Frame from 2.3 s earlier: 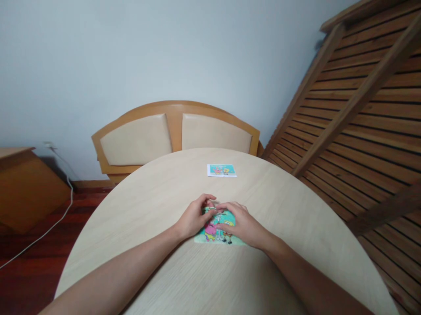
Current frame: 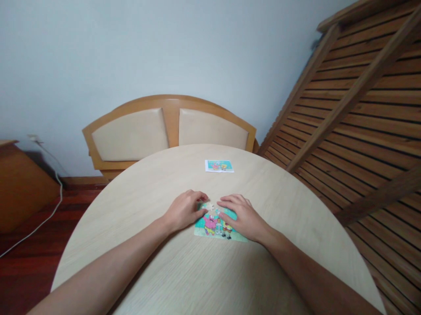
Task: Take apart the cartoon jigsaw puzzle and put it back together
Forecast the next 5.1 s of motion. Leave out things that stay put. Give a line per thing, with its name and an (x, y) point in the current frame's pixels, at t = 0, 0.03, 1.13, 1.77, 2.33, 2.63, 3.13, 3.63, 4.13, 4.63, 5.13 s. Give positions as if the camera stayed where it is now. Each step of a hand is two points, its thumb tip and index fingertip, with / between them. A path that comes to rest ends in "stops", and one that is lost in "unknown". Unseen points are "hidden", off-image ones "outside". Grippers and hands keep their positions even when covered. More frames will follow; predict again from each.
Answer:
cartoon jigsaw puzzle: (220, 223) (220, 223) (221, 223) (222, 229) (225, 234) (223, 234) (225, 236) (228, 236) (225, 232) (219, 230) (224, 230)
left hand: (205, 209)/(207, 200) (205, 210)/(208, 202) (203, 200)/(205, 199) (212, 232)/(208, 210) (211, 233)/(209, 213) (207, 224)/(199, 221) (213, 242)/(204, 219) (215, 242)/(212, 213) (208, 231)/(201, 225) (212, 241)/(216, 217) (215, 239)/(219, 223)
right hand: (220, 214)/(217, 204) (220, 215)/(215, 205) (230, 202)/(228, 202) (232, 224)/(240, 214) (229, 238)/(235, 220) (227, 251)/(227, 218) (233, 236)/(230, 212) (236, 226)/(230, 211) (219, 245)/(225, 217) (219, 235)/(218, 224) (230, 208)/(230, 211)

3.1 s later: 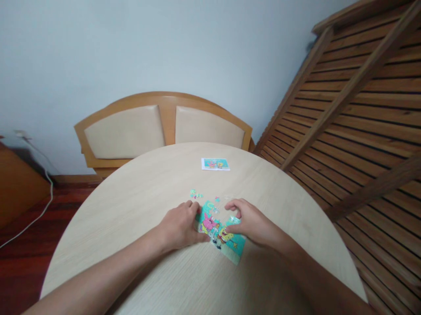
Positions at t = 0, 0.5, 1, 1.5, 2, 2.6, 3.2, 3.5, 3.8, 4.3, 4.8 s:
cartoon jigsaw puzzle: (220, 232) (224, 233) (220, 229) (215, 226) (220, 226) (217, 229) (212, 230) (212, 232) (213, 230) (213, 230) (219, 233)
left hand: (209, 238)/(200, 216) (211, 238)/(208, 210) (204, 227)/(197, 222) (207, 238)/(212, 214) (210, 236)/(214, 220) (206, 247)/(211, 218) (207, 246)/(212, 216) (205, 241)/(209, 213) (203, 227)/(207, 217) (194, 201)/(198, 202) (215, 248)/(220, 217)
right hand: (228, 232)/(226, 209) (231, 222)/(226, 208) (215, 241)/(221, 214) (215, 231)/(213, 221) (226, 205)/(226, 208) (218, 247)/(213, 218) (209, 239)/(207, 223) (208, 224)/(207, 227) (208, 235)/(205, 219) (220, 240)/(218, 209) (231, 238)/(233, 214)

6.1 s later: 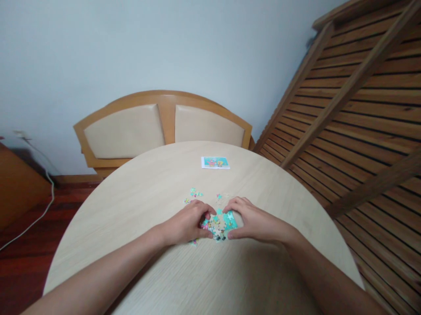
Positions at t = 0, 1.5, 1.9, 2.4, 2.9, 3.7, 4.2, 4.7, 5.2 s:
cartoon jigsaw puzzle: (218, 226) (212, 220) (211, 217) (211, 219) (209, 221) (205, 223) (201, 221) stops
left hand: (211, 238)/(214, 216) (212, 234)/(217, 214) (209, 231)/(215, 213) (212, 233)/(214, 211) (215, 222)/(220, 210) (216, 207)/(215, 205) (209, 191)/(208, 196) (199, 201)/(196, 199) (190, 228)/(190, 213)
right hand: (230, 238)/(224, 214) (219, 211)/(218, 202) (221, 209)/(218, 200) (220, 209)/(221, 206) (219, 205)/(221, 201) (214, 207)/(215, 206) (211, 194)/(212, 194) (216, 198)/(213, 194) (218, 192)/(212, 185)

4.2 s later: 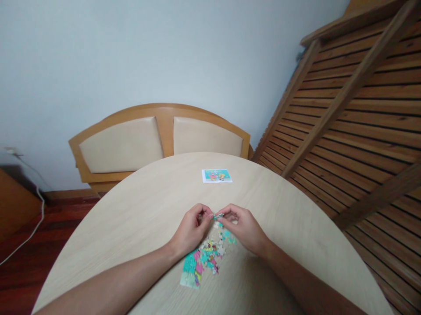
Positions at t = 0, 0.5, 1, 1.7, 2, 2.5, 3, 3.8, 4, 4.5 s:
left hand: (213, 214)/(212, 218) (204, 226)/(200, 222) (195, 259)/(194, 240) (199, 249)/(204, 233) (187, 259)/(194, 244) (213, 234)/(210, 231) (207, 227)/(208, 231) (194, 222)/(196, 222) (192, 248)/(191, 237) (187, 274)/(191, 247)
right hand: (217, 218)/(217, 216) (222, 221)/(218, 215) (223, 213)/(216, 204) (220, 224)/(214, 221) (220, 225)/(214, 224) (216, 223)/(214, 224) (212, 227)/(216, 225) (201, 264)/(198, 240) (202, 262)/(196, 248) (193, 291)/(194, 241)

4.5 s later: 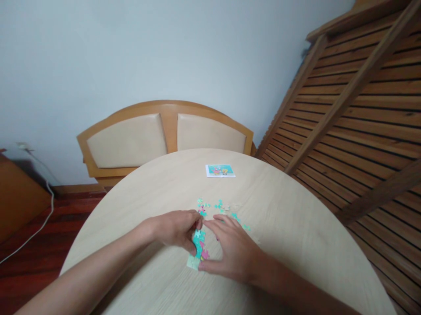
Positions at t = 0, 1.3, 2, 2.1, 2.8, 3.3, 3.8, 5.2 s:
cartoon jigsaw puzzle: (205, 238) (210, 234) (211, 232) (209, 233) (210, 231) (208, 226) (209, 225) (219, 225)
left hand: (194, 256)/(198, 233) (204, 255)/(206, 240) (197, 248)/(204, 237) (196, 246)/(204, 236) (198, 227)/(204, 221) (188, 241)/(194, 240) (197, 227)/(195, 227) (213, 219)/(215, 217)
right hand: (200, 270)/(201, 227) (212, 241)/(206, 236) (218, 224)/(213, 225) (213, 234)/(211, 231) (216, 233)/(213, 226) (205, 243)/(201, 237) (207, 248)/(208, 242) (225, 228)/(224, 223)

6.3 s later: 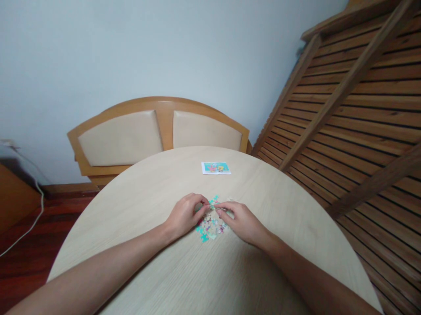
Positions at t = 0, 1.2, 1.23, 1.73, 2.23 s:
cartoon jigsaw puzzle: (212, 223) (213, 219) (213, 219) (201, 220) (171, 187)
left hand: (207, 206)/(208, 208) (213, 217)/(211, 215) (213, 216)/(211, 214) (194, 187)/(200, 191) (165, 169)/(171, 173)
right hand: (217, 213)/(211, 208) (218, 214)/(210, 205) (217, 213)/(210, 206) (195, 250)/(201, 200) (170, 193)/(169, 187)

